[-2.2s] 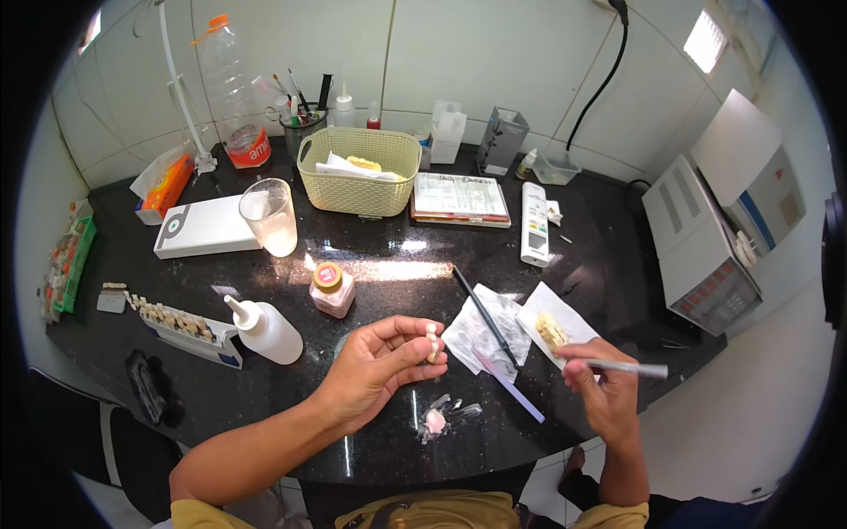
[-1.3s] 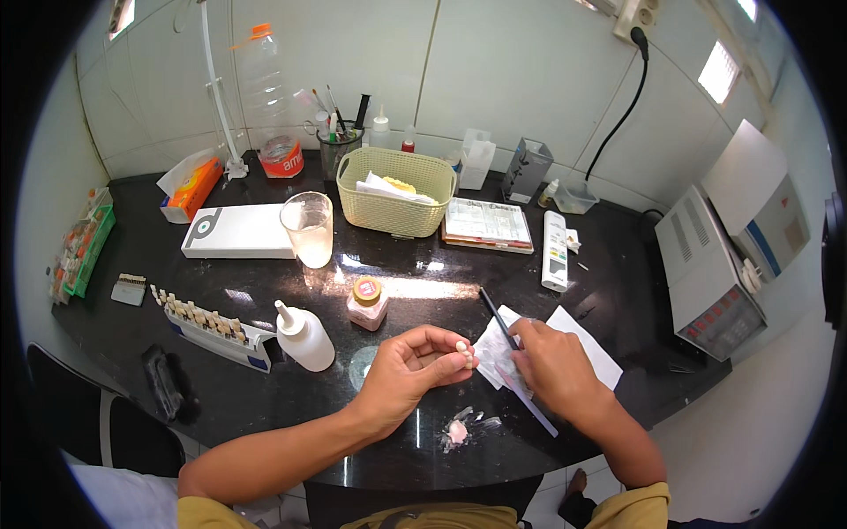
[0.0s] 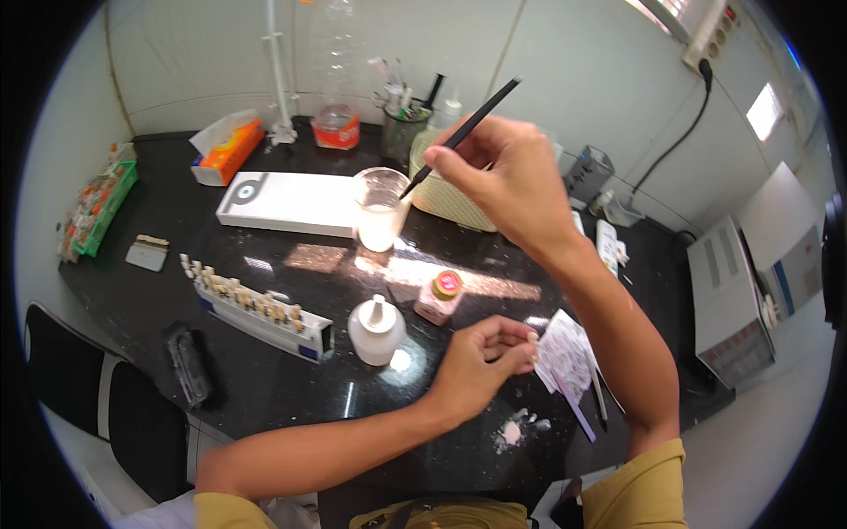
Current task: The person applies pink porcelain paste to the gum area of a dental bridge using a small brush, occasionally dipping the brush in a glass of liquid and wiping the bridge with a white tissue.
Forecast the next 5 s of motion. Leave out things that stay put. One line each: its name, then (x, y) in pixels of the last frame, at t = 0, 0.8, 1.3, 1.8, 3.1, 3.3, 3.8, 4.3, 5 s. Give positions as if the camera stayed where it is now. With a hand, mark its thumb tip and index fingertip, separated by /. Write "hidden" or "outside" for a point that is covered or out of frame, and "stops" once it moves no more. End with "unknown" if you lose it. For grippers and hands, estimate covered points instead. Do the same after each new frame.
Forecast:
small white dental bridge: (533, 344) (524, 346) (526, 350) (526, 350) (528, 353) (533, 367) (544, 402) stops
dark-handled small brush: (461, 136) (617, 397) (591, 454) (584, 454) (590, 453) (609, 448) (598, 442) (589, 446) (588, 444)
left hand: (533, 349)/(533, 339) (524, 345)/(522, 336) (527, 350)/(525, 337) (526, 349)/(524, 336) (528, 353)/(525, 340) (532, 368)/(531, 356) (544, 410)/(539, 396) stops
right hand: (442, 163)/(457, 162) (598, 390)/(598, 383) (560, 458)/(560, 449) (551, 459)/(555, 452) (564, 459)/(565, 451) (583, 456)/(584, 445) (552, 434)/(576, 425) (542, 438)/(570, 431) (542, 436)/(569, 431)

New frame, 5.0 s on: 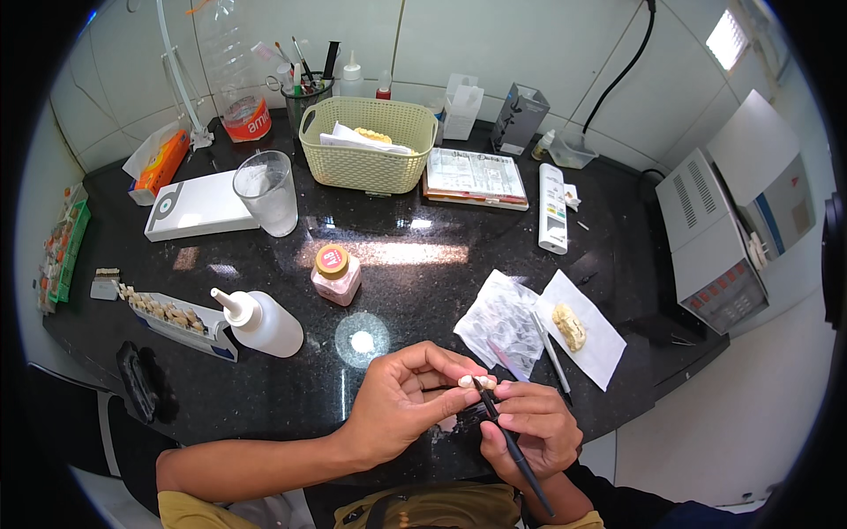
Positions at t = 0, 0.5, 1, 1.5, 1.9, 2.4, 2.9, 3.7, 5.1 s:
small white dental bridge: (476, 382) (477, 382) (477, 382) (476, 377) (471, 347) (477, 342) (462, 335) (461, 339) (463, 344)
dark-handled small brush: (511, 443) (512, 443) (514, 444) (569, 440) (468, 135) (300, 99) (555, 353) (539, 446) (539, 445)
left hand: (472, 395)/(463, 381) (473, 394)/(464, 380) (474, 393)/(465, 379) (471, 389)/(460, 376) (469, 360)/(464, 343) (470, 350)/(467, 334) (456, 342)/(458, 331) (453, 346)/(454, 334) (456, 352)/(457, 338)
right hand: (476, 423)/(506, 416) (475, 425)/(503, 418) (478, 425)/(507, 418) (532, 422)/(561, 402) (417, 145)/(417, 136) (277, 140)/(291, 133) (540, 346)/(540, 335) (497, 439)/(502, 430) (500, 438)/(506, 429)

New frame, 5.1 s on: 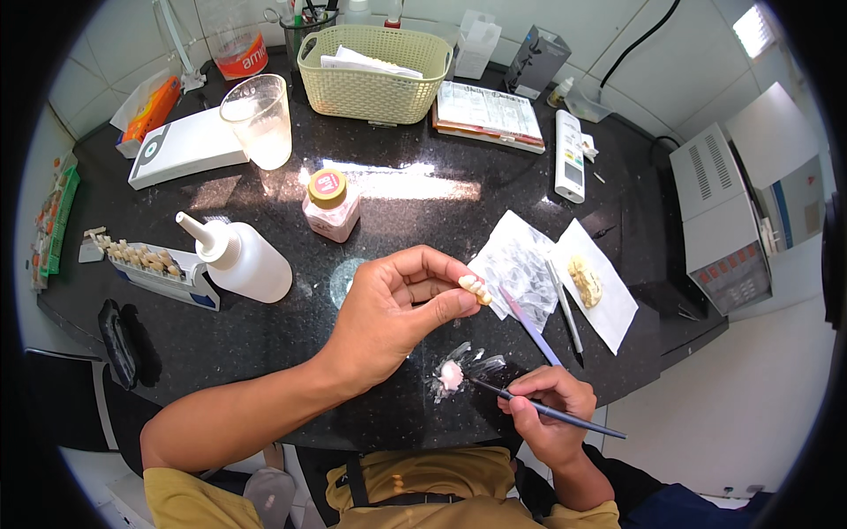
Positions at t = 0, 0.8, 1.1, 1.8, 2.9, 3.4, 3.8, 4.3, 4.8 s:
small white dental bridge: (475, 290) (493, 333) (495, 340) (495, 340) (493, 339) (494, 339) (494, 338) (493, 338) (493, 328)
dark-handled small brush: (549, 410) (556, 401) (554, 400) (549, 403) (545, 403) (548, 403) (546, 403) (637, 346) (610, 305)
left hand: (467, 298)/(468, 283) (486, 341)/(489, 325) (489, 346)/(491, 332) (489, 345)/(489, 330) (489, 345)/(489, 333) (490, 345)/(489, 333) (490, 345)/(489, 333) (488, 344)/(487, 331) (485, 338)/(483, 325)
right hand: (507, 400)/(514, 389) (529, 379)/(553, 361) (524, 383)/(547, 369) (512, 384)/(539, 370) (512, 385)/(537, 371) (517, 385)/(543, 370) (512, 382)/(535, 371) (616, 300)/(620, 286) (590, 282)/(602, 254)

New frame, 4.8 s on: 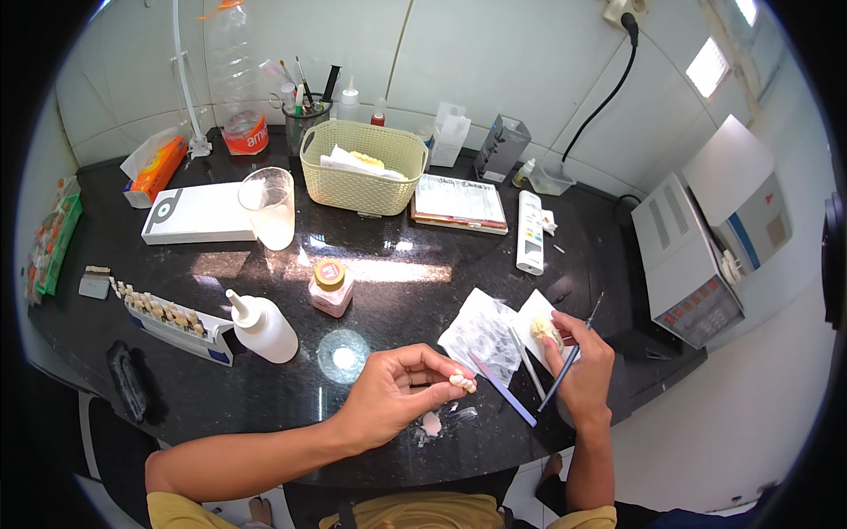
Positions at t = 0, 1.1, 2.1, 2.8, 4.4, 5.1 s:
small white dental bridge: (463, 382) (437, 349) (458, 387) (460, 395) (459, 359) (449, 355)
dark-handled small brush: (569, 357) (551, 325) (529, 364) (520, 371) (516, 383) (556, 365)
flat white folded tissue: (543, 331) (542, 345) (512, 365) (471, 366) (519, 326) (519, 326)
yellowish plaster dental model: (545, 336) (475, 314) stops
left hand: (457, 391)/(455, 381) (435, 355)/(435, 342) (448, 387)/(456, 380) (448, 384)/(453, 383) (446, 378)/(450, 363) (449, 359)/(452, 354)
right hand: (549, 340)/(559, 315) (536, 324)/(548, 313) (497, 341)/(499, 329) (470, 383)/(472, 365) (470, 369)/(483, 365) (527, 335)/(520, 320)

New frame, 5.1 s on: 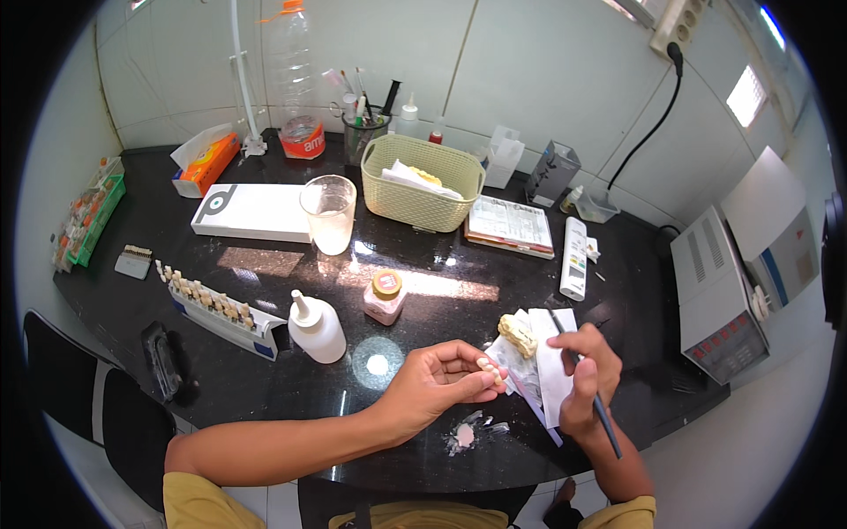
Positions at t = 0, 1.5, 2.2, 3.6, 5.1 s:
small white dental bridge: (490, 370) (476, 356) (479, 360) (489, 378) (489, 378)
dark-handled small brush: (589, 387) (548, 401) (537, 404) (555, 414) (556, 415)
left hand: (489, 374)/(492, 370) (475, 360)/(476, 352) (477, 368)/(479, 360) (483, 388)/(490, 379) (482, 389)/(490, 380)
right hand: (566, 357)/(559, 343) (530, 395)/(533, 386) (519, 393)/(531, 389) (514, 400)/(529, 390) (512, 400)/(525, 392)

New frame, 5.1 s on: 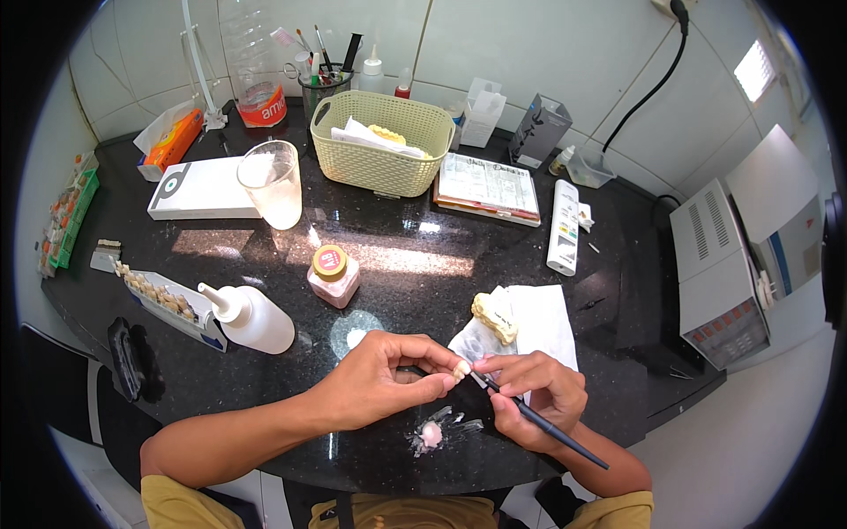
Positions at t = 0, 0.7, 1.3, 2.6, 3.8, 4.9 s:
small white dental bridge: (461, 370) (460, 370) (461, 369) hidden (462, 368) (451, 344)
dark-handled small brush: (537, 418) (536, 418) (536, 419) (535, 421) (535, 422) (540, 440)
right hand: (487, 398)/(502, 390) (487, 398)/(500, 390) (487, 397)/(500, 389) (485, 397)/(498, 389) (486, 399)/(497, 392) (482, 432)/(482, 416)

